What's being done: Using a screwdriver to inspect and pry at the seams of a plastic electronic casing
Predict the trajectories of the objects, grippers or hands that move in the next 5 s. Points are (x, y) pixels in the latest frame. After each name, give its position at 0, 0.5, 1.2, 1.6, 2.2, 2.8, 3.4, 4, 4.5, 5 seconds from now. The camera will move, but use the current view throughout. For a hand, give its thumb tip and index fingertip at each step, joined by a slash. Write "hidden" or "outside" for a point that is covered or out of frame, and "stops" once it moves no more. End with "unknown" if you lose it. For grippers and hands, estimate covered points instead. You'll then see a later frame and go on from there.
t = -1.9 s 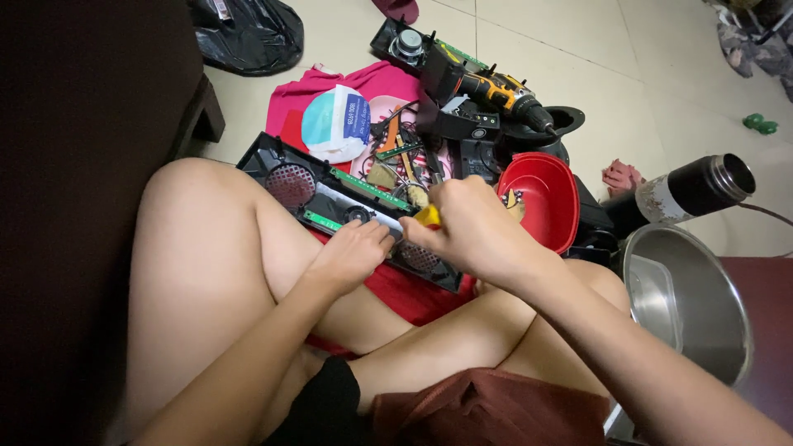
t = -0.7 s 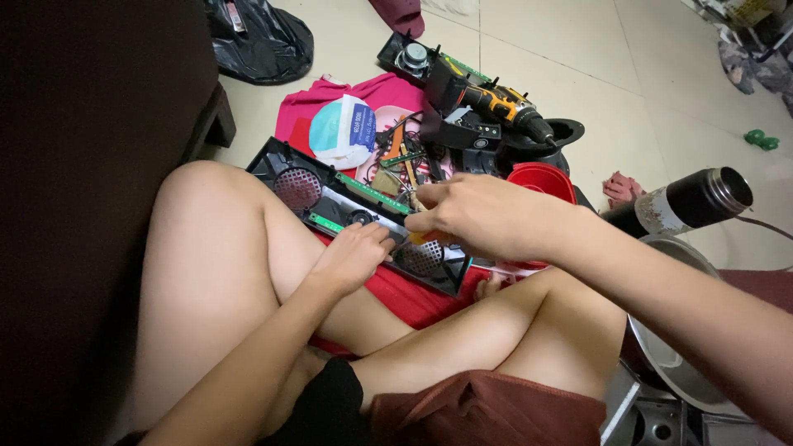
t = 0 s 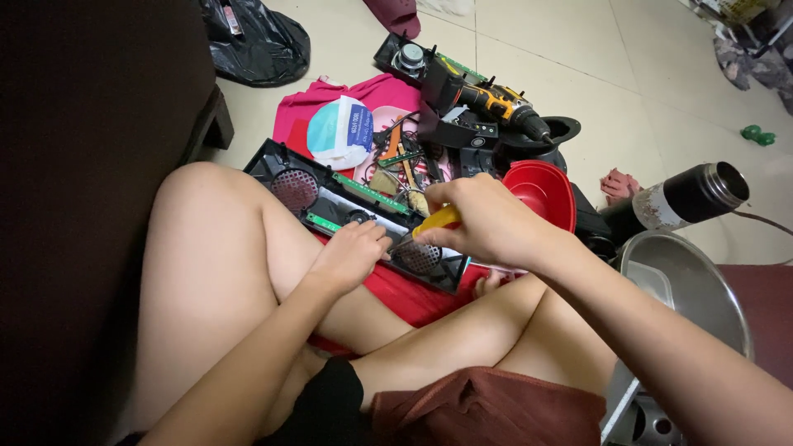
yellow and red screwdriver: (429, 223) (417, 239) (422, 238) (421, 232) (431, 230) (443, 242) (423, 243) (426, 233) (429, 229) (441, 215)
right hand: (426, 241)/(442, 225) (422, 259)/(415, 236) (421, 252)/(428, 236) (440, 243)/(433, 228) (428, 227)/(446, 211) (435, 247)/(444, 239) (415, 251)/(421, 241) (414, 244)/(421, 233) (422, 236)/(427, 227) (434, 230)/(432, 197)

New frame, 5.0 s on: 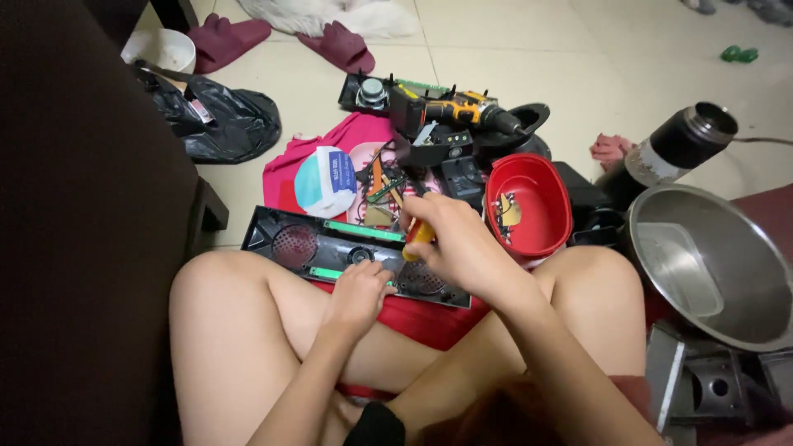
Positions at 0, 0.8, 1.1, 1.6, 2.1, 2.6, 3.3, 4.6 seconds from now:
yellow and red screwdriver: (416, 242) (439, 255) (433, 250) (408, 273) (411, 271) (415, 270) (405, 281) (413, 272)
right hand: (415, 257)/(403, 227) (450, 262)/(452, 254) (429, 261)/(431, 251) (396, 290)/(398, 266) (423, 273)/(420, 274) (393, 258)/(425, 241) (417, 289)/(411, 288) (410, 282)/(421, 269)

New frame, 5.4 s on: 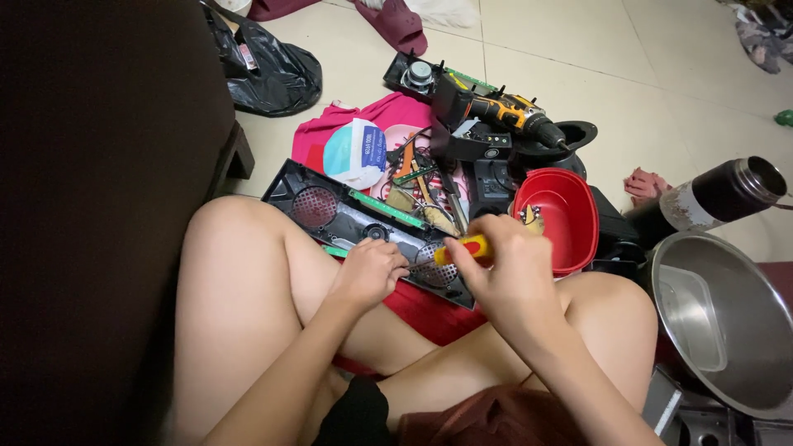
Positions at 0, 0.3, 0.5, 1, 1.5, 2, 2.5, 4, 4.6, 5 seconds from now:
yellow and red screwdriver: (452, 253) (437, 260) (440, 270) (439, 268) (439, 273) (450, 264) (450, 255) (443, 269) (452, 261) (508, 260)
right hand: (448, 243)/(469, 239) (452, 274)/(442, 268) (421, 271)/(420, 268) (436, 283)/(446, 268) (415, 271)/(435, 247) (454, 280)/(450, 273) (430, 260)/(451, 246) (420, 273)/(446, 269) (448, 261)/(455, 237) (518, 270)/(523, 236)

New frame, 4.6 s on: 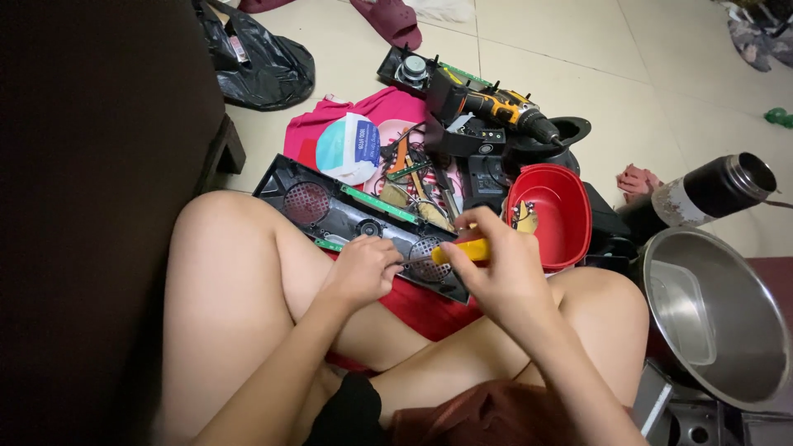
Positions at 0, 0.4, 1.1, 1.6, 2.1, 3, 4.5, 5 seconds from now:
yellow and red screwdriver: (450, 253) (507, 251) (490, 266) (484, 270) (484, 272) (478, 272) (476, 271) (470, 273)
left hand: (401, 266)/(397, 266) (404, 262)/(399, 262) (394, 258)/(393, 259) (396, 263)/(393, 262) (398, 260)/(390, 262) (400, 257)/(390, 259) (391, 247)/(384, 251) (385, 262)/(386, 262)
right hand: (446, 253)/(453, 228) (517, 262)/(522, 228) (509, 266)/(512, 254) (497, 269)/(499, 260) (495, 269)/(498, 261) (488, 274)/(492, 263) (485, 274)/(490, 265) (481, 273)/(486, 267)

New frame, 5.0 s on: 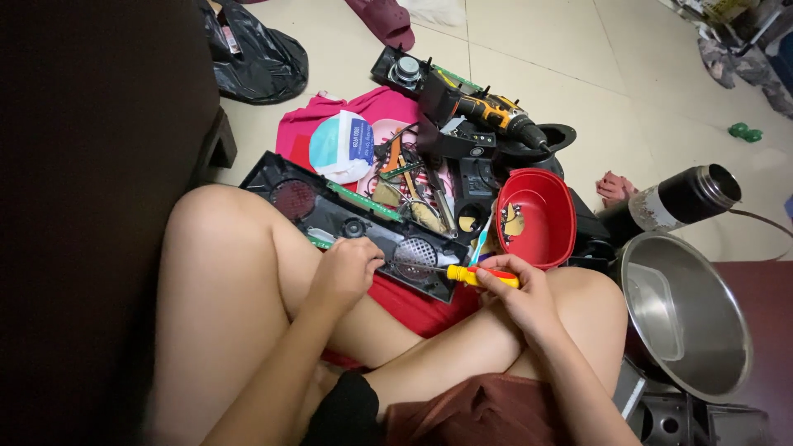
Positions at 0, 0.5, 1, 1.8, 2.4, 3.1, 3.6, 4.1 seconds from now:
yellow and red screwdriver: (465, 274) (465, 274) (469, 276) (455, 286) (455, 289) (459, 301) (455, 288) (453, 286)
black plastic speaker casing with two grilles: (351, 228) (353, 229) (356, 227) (365, 231) (372, 232) stops
narrow green circuit board strip: (322, 244) hidden hidden hidden hidden hidden (409, 190) (422, 171)
left hand: (381, 260)/(381, 261) (383, 252)/(376, 254) (379, 255)/(372, 245) (380, 243)/(374, 244) (393, 230)/(389, 233) (545, 242)/(541, 233) (469, 203)/(466, 200) (419, 189)/(425, 188)
right hand: (475, 274)/(479, 268) (476, 274)/(482, 269) (480, 276)/(485, 270) (468, 291)/(470, 285) (467, 294)/(469, 289) (472, 300)/(470, 297) (463, 296)/(467, 294) (465, 295)/(468, 295)

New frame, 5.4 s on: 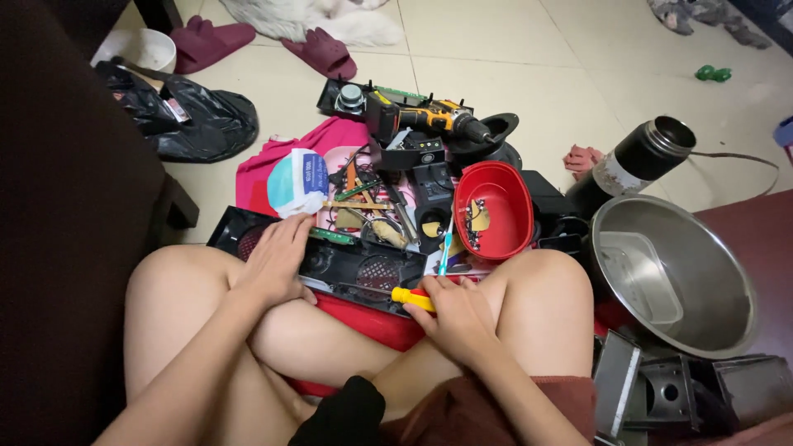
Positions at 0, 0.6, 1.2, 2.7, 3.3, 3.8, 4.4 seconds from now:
yellow and red screwdriver: (405, 296) (427, 282) (465, 294) (470, 337) (482, 359) (481, 344) (464, 310)
black plastic speaker casing with two grilles: (316, 259) (320, 239) (333, 279) (312, 321) (314, 333) (312, 335) (305, 334)
left hand: (312, 307)/(313, 224) (315, 269)/(342, 205) (363, 310)/(363, 233) (374, 299)/(367, 279) (395, 303)/(389, 295) (393, 303)/(385, 295) (389, 300)/(381, 292)
right hand: (410, 309)/(423, 296) (426, 300)/(439, 283) (463, 316)/(481, 300) (474, 347)/(486, 333) (489, 364)/(501, 358) (491, 352)/(505, 345) (476, 319)/(488, 318)

